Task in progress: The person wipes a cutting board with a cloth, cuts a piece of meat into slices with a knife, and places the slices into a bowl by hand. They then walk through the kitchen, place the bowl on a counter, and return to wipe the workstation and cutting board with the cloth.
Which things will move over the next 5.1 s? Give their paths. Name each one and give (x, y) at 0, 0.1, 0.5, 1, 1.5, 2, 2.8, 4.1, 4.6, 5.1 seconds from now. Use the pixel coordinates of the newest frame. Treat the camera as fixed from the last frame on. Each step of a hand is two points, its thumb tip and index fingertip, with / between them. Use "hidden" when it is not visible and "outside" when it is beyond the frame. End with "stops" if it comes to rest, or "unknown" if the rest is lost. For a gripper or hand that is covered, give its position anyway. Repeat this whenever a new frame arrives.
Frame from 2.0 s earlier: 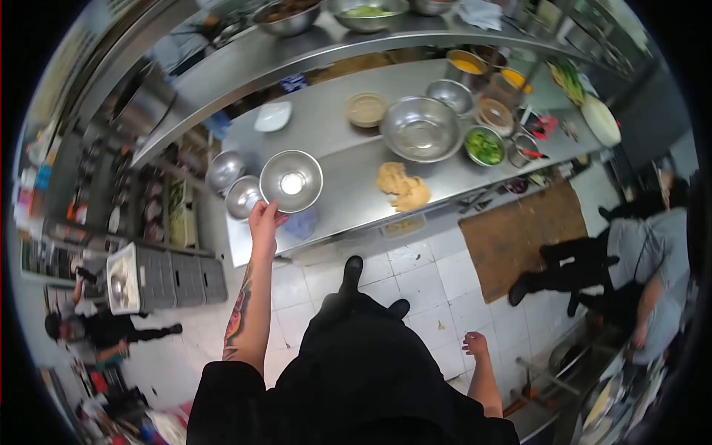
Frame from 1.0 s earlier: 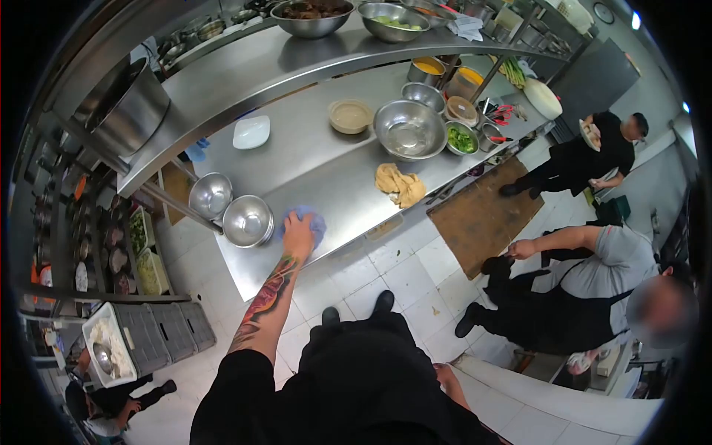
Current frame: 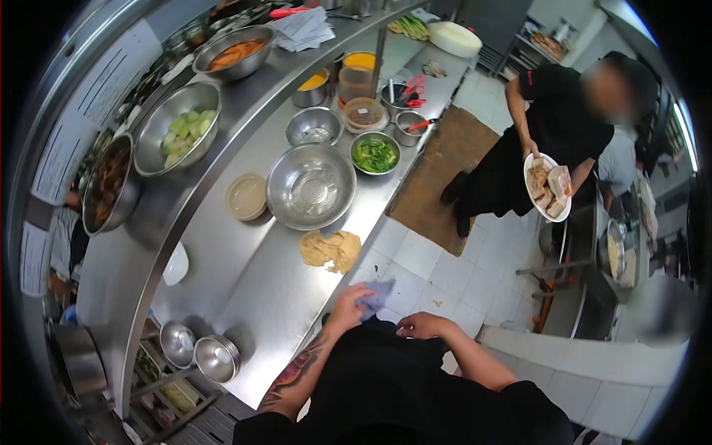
blue cloth: (376, 296) (352, 290) (277, 292) (280, 280) (307, 271) hidden hidden hidden hidden hidden
grey-brown rag: (434, 69) (434, 69) (434, 69) (434, 69) (434, 69) (434, 69) (439, 67) (448, 45) (449, 40) (441, 25)
black-handled kitchen knife: hidden hidden hidden hidden hidden hidden (436, 18) (454, 20) (484, 30) (494, 25)
left hand: (362, 306)/(371, 289) (344, 302)/(348, 283) (285, 308)/(284, 296) (298, 298)/(297, 284) (375, 241)/(367, 234) (474, 88)/(477, 86) (441, 69)/(439, 61) (449, 42)/(442, 41) (455, 40)/(452, 40) (444, 23)/(441, 24)
right hand: (398, 330)/(399, 322) (387, 328)/(388, 322) (320, 284)/(325, 270) (367, 232)/(364, 231) (471, 246)/(470, 248) (517, 175)/(513, 172) (507, 82)/(508, 86) (462, 20)/(458, 19) (494, 33)/(490, 31) (501, 29)/(498, 28)

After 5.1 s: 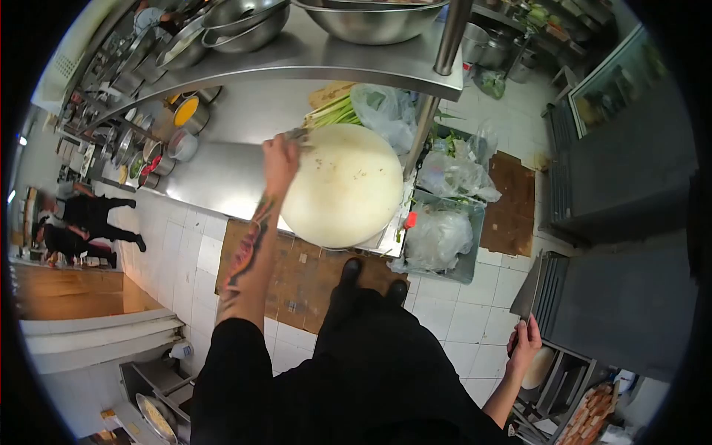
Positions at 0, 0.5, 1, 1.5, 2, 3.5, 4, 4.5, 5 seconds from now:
grey-brown rag: (295, 139) (384, 153) (393, 162) (399, 172) (390, 207) (451, 211) (472, 193) (478, 224) (411, 247)
black-handled kitchen knife: (527, 297) (501, 293) (492, 295) (482, 301) (478, 291) (488, 261) (492, 285) (474, 279) (488, 308)
left hand: (291, 139)/(283, 135) (368, 148)/(364, 146) (382, 152)/(380, 150) (390, 159)/(389, 153) (383, 191)/(385, 182) (460, 215)/(463, 202) (492, 200)/(496, 188) (482, 237)/(489, 230) (397, 238)/(398, 223)
right hand: (521, 320)/(528, 310) (498, 312)/(502, 303) (486, 314)/(491, 306) (477, 322)/(483, 314) (478, 313)/(483, 303) (500, 283)/(495, 274) (490, 314)/(502, 308) (484, 314)/(488, 312) (493, 331)/(500, 329)

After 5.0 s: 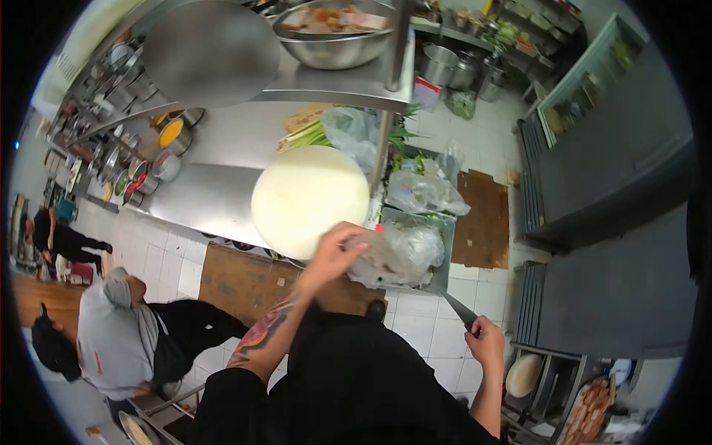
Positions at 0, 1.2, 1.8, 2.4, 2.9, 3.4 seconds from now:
grey-brown rag: (379, 257) (231, 204) stops
black-handled kitchen knife: (463, 314) (330, 192) stops
left hand: (363, 244)/(363, 230) (223, 363)/(224, 365) (210, 335)/(213, 334) (162, 310)/(165, 312) (178, 314)/(180, 312) (175, 323)/(176, 323)
right hand: (468, 333)/(474, 330) (254, 190)/(253, 188) (193, 240)/(192, 226) (184, 242)/(191, 225) stops

